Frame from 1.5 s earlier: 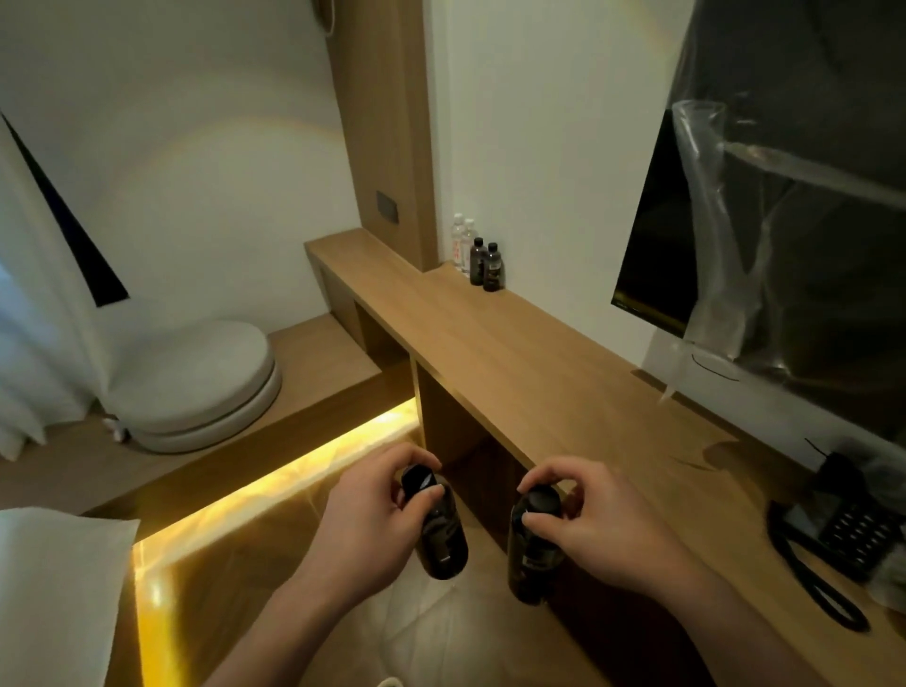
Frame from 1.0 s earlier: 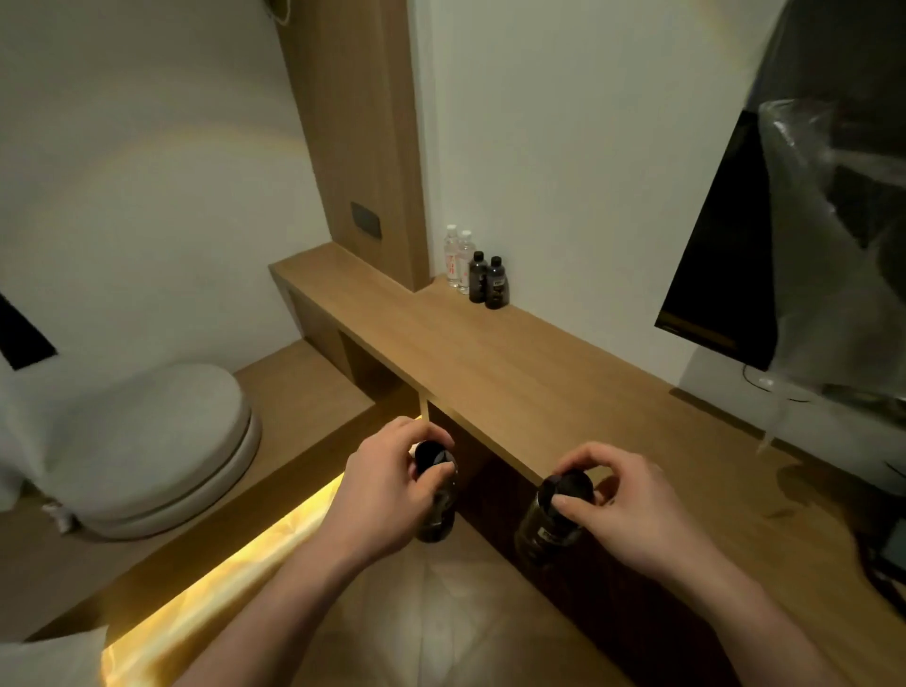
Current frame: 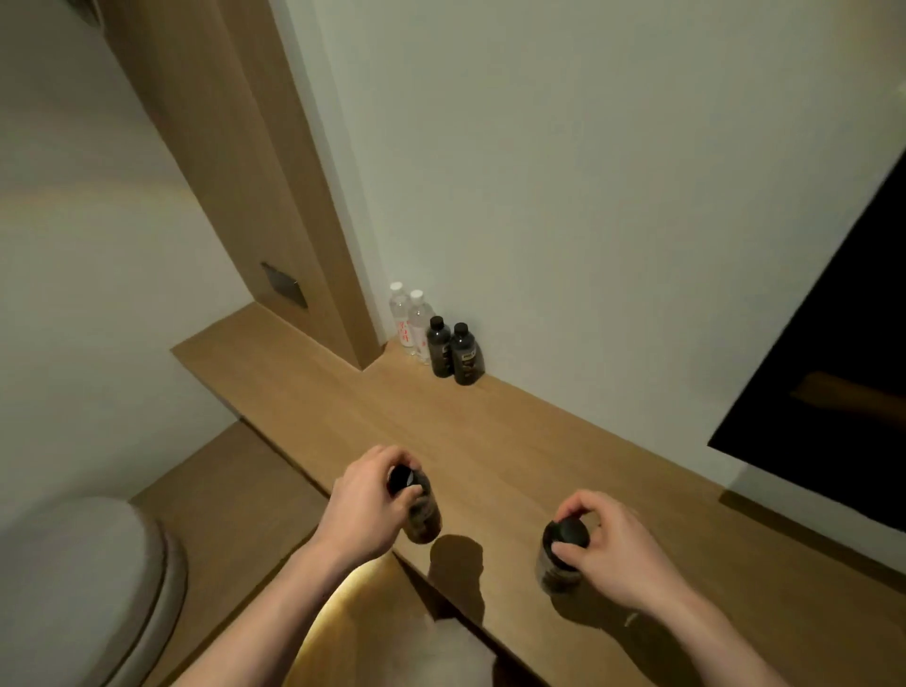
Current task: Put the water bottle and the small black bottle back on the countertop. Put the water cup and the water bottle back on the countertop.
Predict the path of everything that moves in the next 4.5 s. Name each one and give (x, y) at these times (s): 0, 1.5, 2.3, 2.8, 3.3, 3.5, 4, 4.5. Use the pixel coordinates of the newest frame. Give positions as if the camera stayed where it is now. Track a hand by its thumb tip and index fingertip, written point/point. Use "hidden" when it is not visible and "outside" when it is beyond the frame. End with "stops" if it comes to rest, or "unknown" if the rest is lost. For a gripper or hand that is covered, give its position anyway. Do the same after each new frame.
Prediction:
small black bottle: (419, 509) (497, 362) (486, 357) stops
small black bottle: (561, 557) (512, 374) (510, 364) stops
left hand: (420, 484)/(421, 471) (477, 333)/(492, 318) (462, 404)/(483, 369) (549, 594)/(595, 529) outside outside unknown
right hand: (549, 545)/(557, 524) (506, 343)/(506, 333) (502, 422)/(542, 388) outside outside unknown

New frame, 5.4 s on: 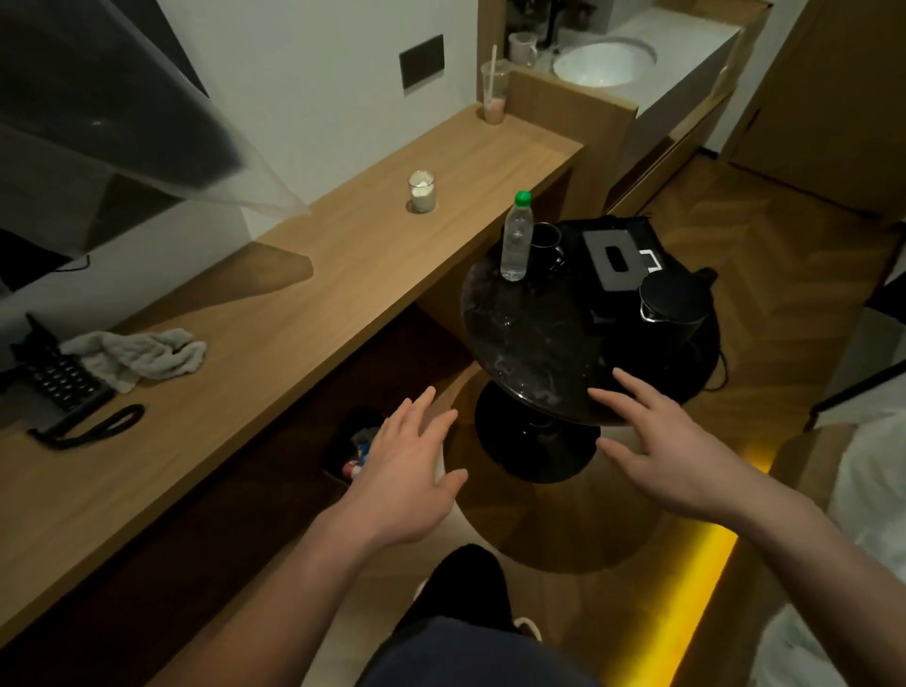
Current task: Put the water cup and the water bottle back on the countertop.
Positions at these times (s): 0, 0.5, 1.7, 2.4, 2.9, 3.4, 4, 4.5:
clear water bottle with green cap: (517, 238) (517, 238) (524, 245) (537, 308) (525, 351) (424, 579) outside outside
black mug: (545, 249) (545, 249) (545, 237) (534, 250) (523, 285) (435, 438) (169, 659) outside
left hand: (467, 460)/(458, 396) (539, 317)/(522, 280) (544, 221)/(536, 204) (561, 276)/(551, 263) (551, 312)/(534, 298) (449, 557)/(415, 541) outside outside
right hand: (595, 436)/(589, 379) (645, 299)/(636, 260) (580, 240)/(572, 236) (555, 241)/(549, 245) (550, 253)/(568, 257) (483, 398)/(493, 417) (175, 632)/(205, 655) outside

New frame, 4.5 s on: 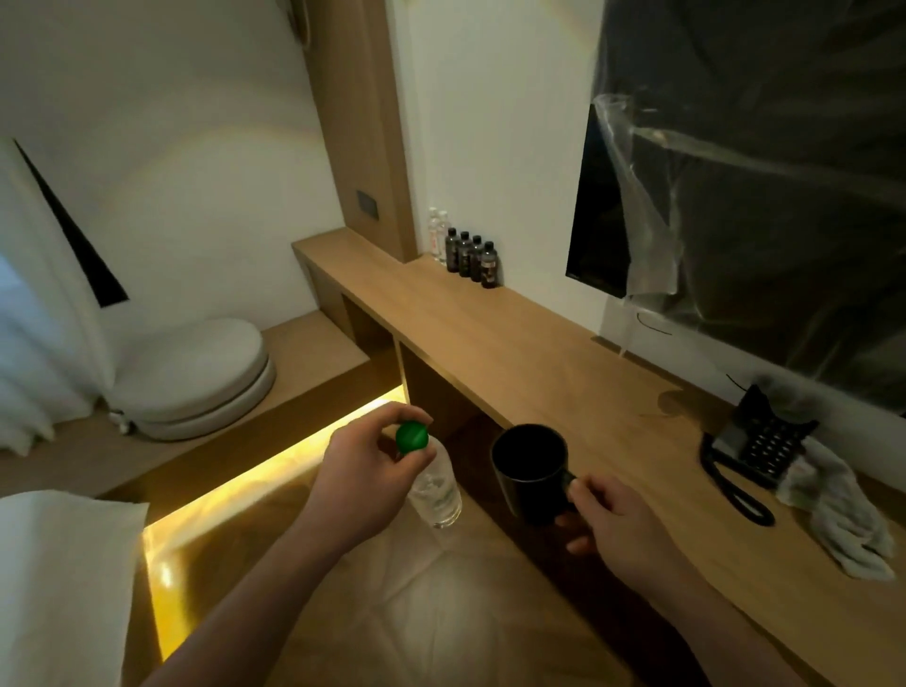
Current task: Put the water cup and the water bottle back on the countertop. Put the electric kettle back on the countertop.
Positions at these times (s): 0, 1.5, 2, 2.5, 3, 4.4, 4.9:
clear water bottle with green cap: (430, 477) (406, 281) (456, 271) (488, 261) stops
black mug: (532, 472) (466, 294) (494, 282) (509, 285) (504, 279) stops
left hand: (434, 447)/(432, 418) (411, 256)/(413, 245) (458, 248)/(460, 240) (488, 243)/(492, 236) (496, 235)/(502, 231) (440, 264)/(458, 253) (438, 306)/(466, 291)
right hand: (573, 476)/(561, 483) (480, 292)/(473, 301) (504, 283)/(499, 288) (507, 292)/(506, 297) (497, 290)/(498, 290) (460, 272)/(484, 264) (445, 317)/(480, 309)

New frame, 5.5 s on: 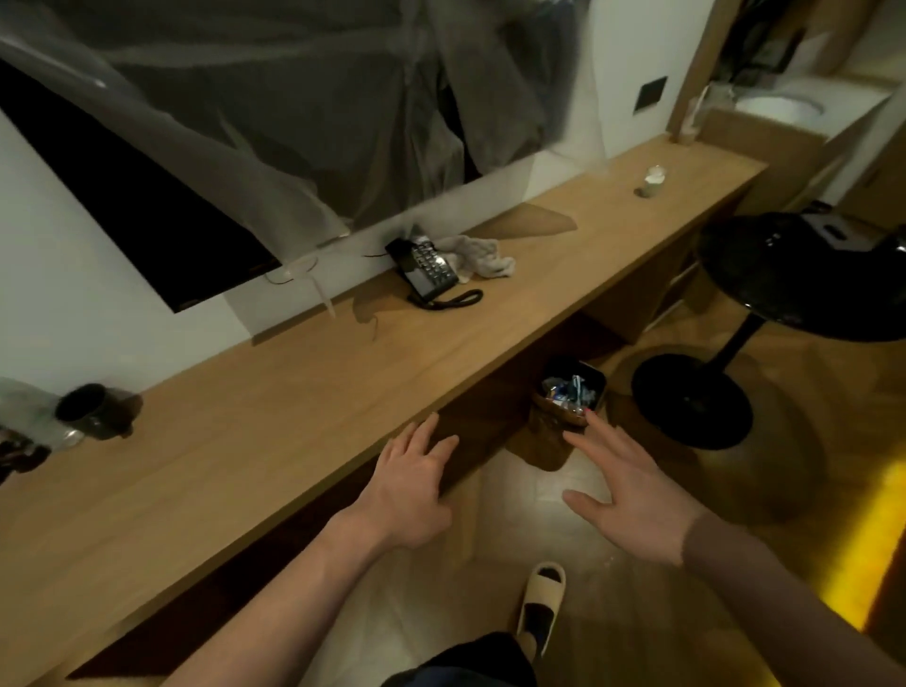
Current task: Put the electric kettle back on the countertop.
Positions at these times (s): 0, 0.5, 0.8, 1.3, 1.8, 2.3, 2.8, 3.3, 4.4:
black electric kettle: (890, 266) (890, 266) (890, 266) (890, 266) (890, 266) (890, 266) (890, 266) outside (904, 199)
left hand: (457, 493)/(459, 424) (599, 393)/(592, 344) (686, 360)/(678, 319) (837, 343)/(814, 306) (873, 312)/(846, 282) (895, 257)/(869, 236) outside/(876, 239) outside outside/(903, 306)
right hand: (561, 487)/(564, 424) (703, 385)/(702, 343) (787, 373)/(783, 337) outside outside outside outside outside outside

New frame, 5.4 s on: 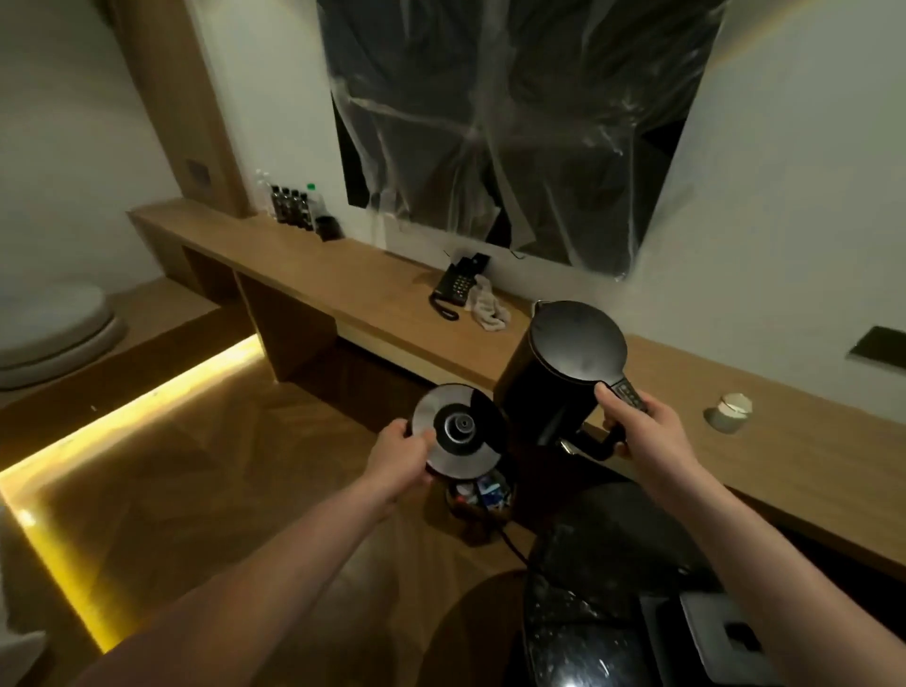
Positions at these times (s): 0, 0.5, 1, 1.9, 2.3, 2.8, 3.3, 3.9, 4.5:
black electric kettle: (563, 371) (682, 554) (698, 582) (431, 377) (356, 291) (333, 184) (308, 154) (322, 125) (328, 167)
round black kettle base with cord: (459, 431) (532, 440) (516, 251) (265, 307) (205, 214) (194, 95) (206, 57) (239, 21) (269, 174)
left hand: (428, 429)/(419, 429) (498, 422)/(498, 426) (480, 247)/(456, 246) (234, 310)/(233, 311) (178, 219)/(184, 226) (179, 105)/(180, 110) (196, 67)/(202, 71) (232, 34)/(241, 35) (259, 178)/(262, 178)
right hand: (598, 385)/(595, 387) (715, 596)/(715, 608) (739, 632)/(742, 646) (454, 378)/(459, 387) (375, 282)/(381, 294) (347, 176)/(353, 196) (314, 143)/(320, 159) (326, 115)/(328, 124) (328, 159)/(331, 165)

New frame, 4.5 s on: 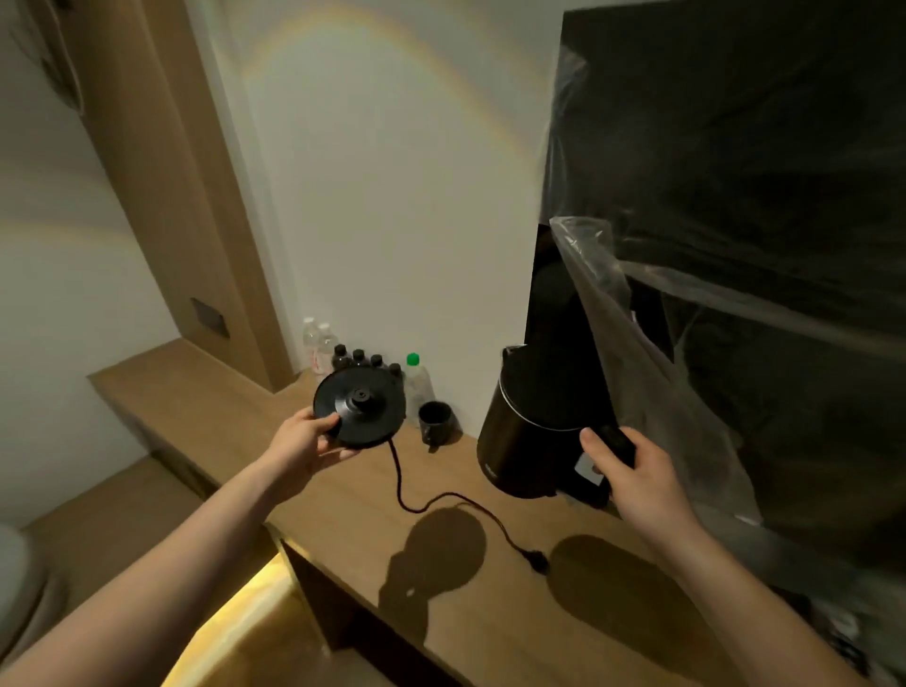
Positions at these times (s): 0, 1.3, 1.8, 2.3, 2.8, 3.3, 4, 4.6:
black electric kettle: (544, 421) (373, 443) (375, 450) (376, 457) (367, 460) (376, 467) (386, 483) (437, 459)
round black kettle base with cord: (360, 405) (370, 520) (355, 502) (356, 507) (353, 509) (357, 516) (358, 514) hidden
left hand: (339, 422)/(341, 412) (350, 493)/(353, 492) (356, 469)/(370, 467) (354, 476)/(374, 480) (348, 485)/(365, 490) (356, 484)/(371, 499) (358, 482)/(375, 493) (408, 460)/(426, 467)
right hand: (585, 435)/(579, 440) (381, 449)/(390, 463) (371, 472)/(375, 477) (363, 482)/(376, 482) (351, 486)/(367, 487) (359, 497)/(369, 496) (400, 496)/(402, 508) (420, 568)/(432, 566)

